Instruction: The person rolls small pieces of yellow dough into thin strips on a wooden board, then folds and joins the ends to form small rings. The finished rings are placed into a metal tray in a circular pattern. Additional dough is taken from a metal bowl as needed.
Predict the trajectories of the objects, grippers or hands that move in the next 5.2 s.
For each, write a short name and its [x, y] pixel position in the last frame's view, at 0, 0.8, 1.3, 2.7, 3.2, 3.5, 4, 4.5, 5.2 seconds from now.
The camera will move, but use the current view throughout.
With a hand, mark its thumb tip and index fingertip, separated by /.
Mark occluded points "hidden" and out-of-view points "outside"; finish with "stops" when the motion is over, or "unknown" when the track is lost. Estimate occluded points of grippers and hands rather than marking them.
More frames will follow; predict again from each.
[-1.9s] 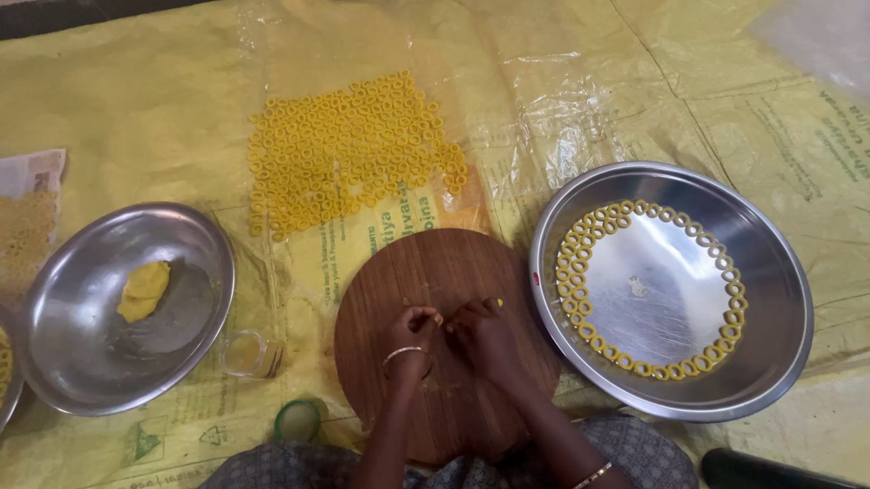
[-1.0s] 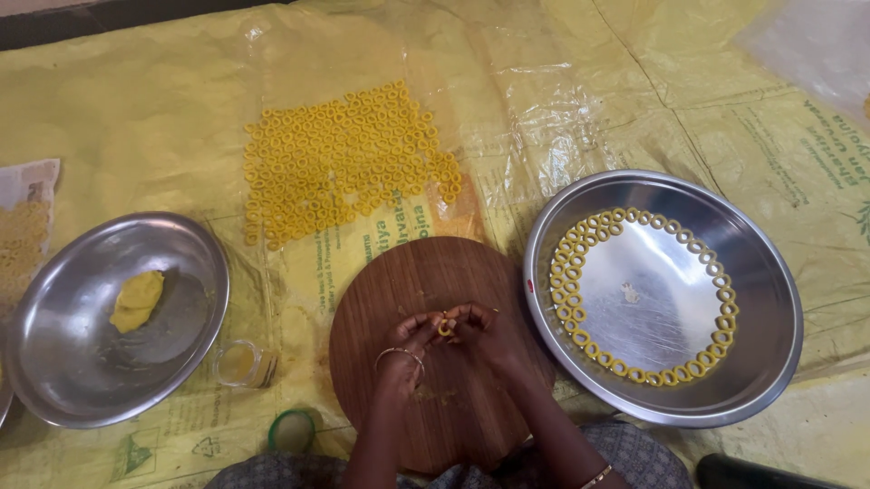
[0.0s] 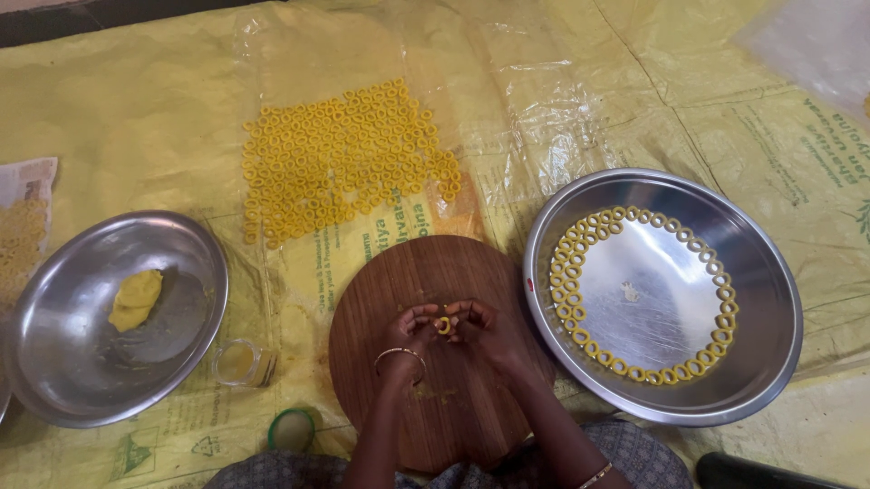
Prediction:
yellow dough strip: [491, 314] [491, 314] [491, 314] [491, 314] [491, 314] [491, 314] [491, 314] [424, 349] [411, 369]
small yellow dough ring: [443, 325] [448, 316] [476, 307] [606, 319] [603, 321] [606, 321] [606, 317] hidden hidden
left hand: [440, 322]/[437, 309] [436, 317]/[435, 308] [452, 341]/[443, 320] [451, 378]/[428, 338] [450, 376]/[430, 330] [451, 360]/[428, 328] [453, 355]/[434, 336] outside outside
right hand: [454, 323]/[447, 312] [457, 315]/[450, 313] [481, 310]/[484, 306] [614, 317]/[607, 314] [602, 322]/[608, 319] [608, 320]/[610, 319] [617, 318]/[614, 312] [496, 328]/[483, 306] [469, 349]/[461, 320]

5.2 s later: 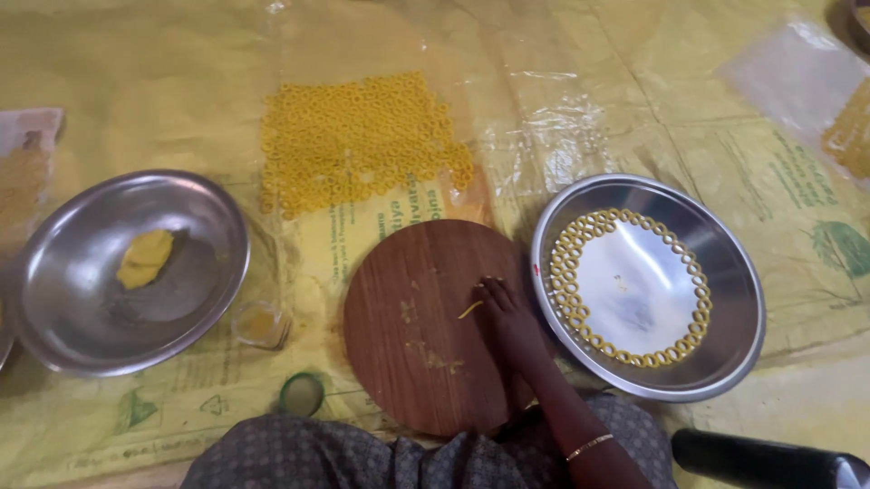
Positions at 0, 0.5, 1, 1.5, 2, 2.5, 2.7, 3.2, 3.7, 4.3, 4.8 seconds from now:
yellow dough strip: [473, 307] [458, 312] [437, 311] [424, 296] [429, 309] [422, 298] [424, 307] [424, 296] [430, 287] [436, 287] [438, 298]
left hand: outside/[665, 465] [544, 439]/[561, 404] [411, 338]/[395, 308] [423, 340]/[396, 312] [426, 360]/[403, 323] [431, 347]/[398, 315] [430, 356]/[397, 315] [429, 340]/[393, 312] [418, 371]/[402, 321] [417, 366]/[399, 328] [421, 368]/[403, 330]
right hand: [483, 315]/[479, 289] [471, 321]/[470, 303] [458, 338]/[457, 300] [437, 304]/[442, 268] [457, 335]/[456, 304] [440, 317]/[446, 282] [446, 343]/[452, 306] [447, 317]/[451, 281] [450, 298]/[455, 264] [459, 301]/[461, 267] [463, 326]/[468, 292]

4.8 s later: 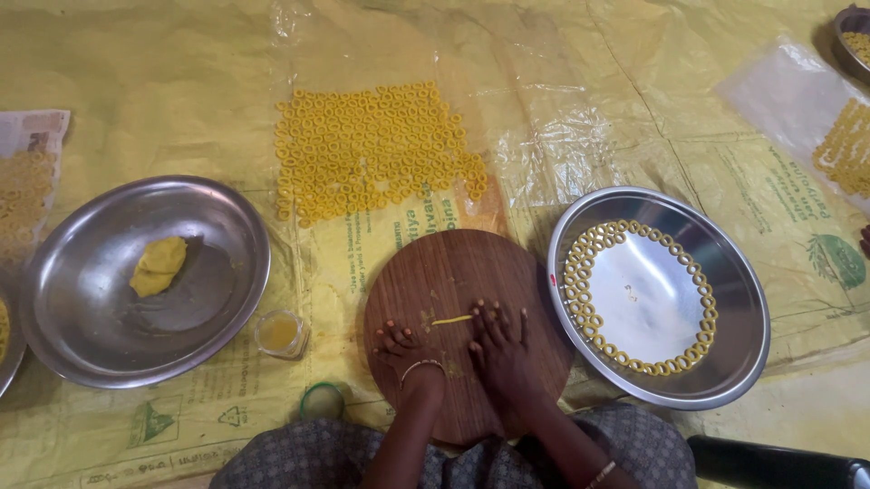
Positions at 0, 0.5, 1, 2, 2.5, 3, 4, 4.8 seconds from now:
yellow dough strip: [455, 319] [456, 320] [455, 311] [472, 305] [478, 312] [482, 307] stops
left hand: [429, 387]/[409, 348] [427, 393]/[404, 338] [433, 378]/[404, 336] [438, 319]/[438, 307] [441, 320]/[443, 302] [468, 312]/[461, 312] stops
right hand: [473, 344]/[478, 310] [474, 348]/[478, 311] [474, 328]/[477, 290] [505, 317]/[494, 305] [502, 314]/[492, 304] [480, 339]/[478, 325] [494, 321]/[487, 316] [490, 323]/[484, 317]

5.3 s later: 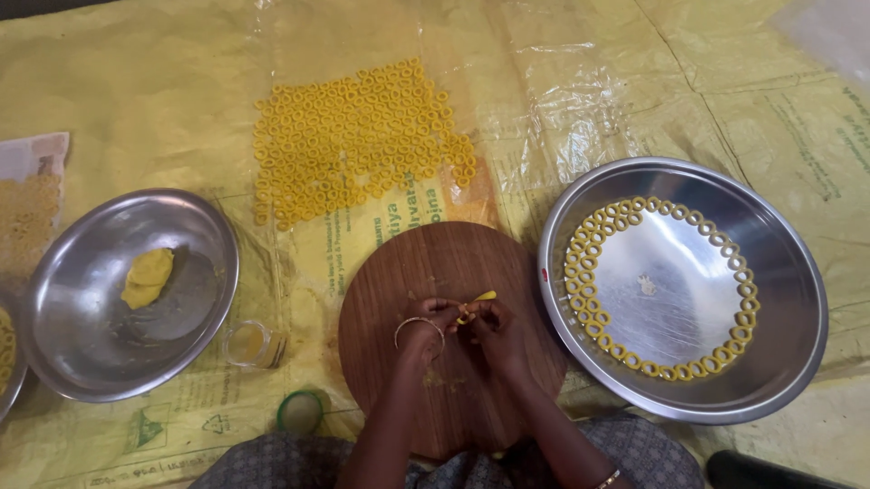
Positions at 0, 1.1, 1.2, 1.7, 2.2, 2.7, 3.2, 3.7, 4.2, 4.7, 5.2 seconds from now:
small yellow dough ring: hidden hidden hidden [444, 312] [450, 304] [456, 304] [457, 308] [460, 312] [462, 300] stops
left hand: [461, 308]/[459, 308] [450, 316]/[447, 308] [443, 317]/[444, 306] [439, 307]/[436, 307] [447, 298]/[444, 293] [449, 296]/[451, 295] [454, 301]/[452, 300] [457, 306]/[455, 297] [450, 299]/[448, 292] [459, 300]/[449, 288] [451, 297]/[447, 283]
right hand: [473, 315]/[470, 310] [463, 323]/[458, 306] [463, 324]/[458, 306] [458, 316]/[454, 305] [455, 308]/[453, 299] [463, 298]/[458, 296] [462, 301]/[462, 296] [464, 303]/[462, 298] [477, 295]/[466, 298] stops

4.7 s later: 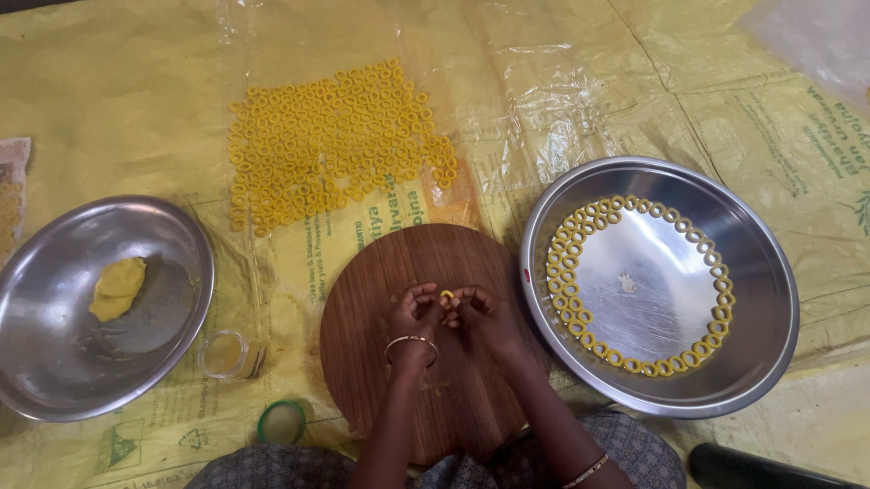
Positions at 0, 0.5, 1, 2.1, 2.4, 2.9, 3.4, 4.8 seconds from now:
small yellow dough ring: [447, 297] [448, 294] [447, 291] [602, 252] [639, 245] [601, 278] [581, 286] [580, 284]
left hand: [445, 300]/[435, 288] [436, 298]/[432, 283] [437, 293]/[434, 282] [585, 349]/[532, 315] [556, 327]/[526, 289] [528, 289]/[515, 268] [431, 354]/[419, 345] [434, 352]/[421, 333]
right hand: [457, 301]/[451, 298] [462, 296]/[453, 294] [464, 289]/[451, 292] [609, 251]/[602, 249] [656, 249]/[646, 246] [606, 276]/[610, 277] [587, 280]/[589, 281] [589, 289]/[580, 286]

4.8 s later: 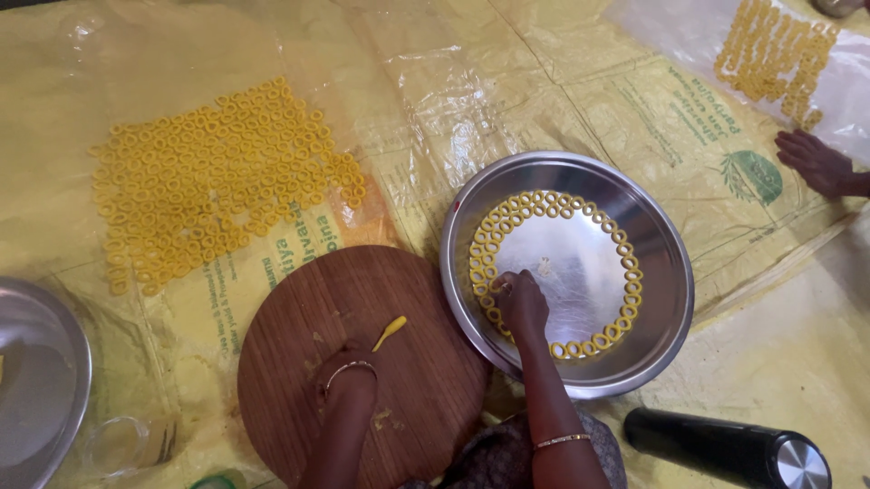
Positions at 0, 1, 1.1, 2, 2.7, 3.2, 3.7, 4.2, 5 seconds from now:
yellow dough strip: [391, 330] [391, 330] [391, 330] [391, 330] [391, 330] [391, 330] [375, 333] [369, 332] [361, 335]
left hand: [365, 382]/[348, 364] [364, 385]/[346, 360] [364, 385]/[345, 359] [364, 387]/[346, 353] [367, 386]/[348, 353] [362, 387]/[344, 354] [363, 385]/[343, 352] [363, 383]/[344, 350] [338, 431]/[293, 348]
right hand: [505, 290]/[496, 288] [497, 289]/[500, 287] [502, 283]/[504, 281] [508, 289]/[508, 286] [511, 283]/[511, 277] [421, 311]/[413, 296] [385, 344]/[377, 325] [378, 341]/[375, 328] [376, 345]/[368, 329]

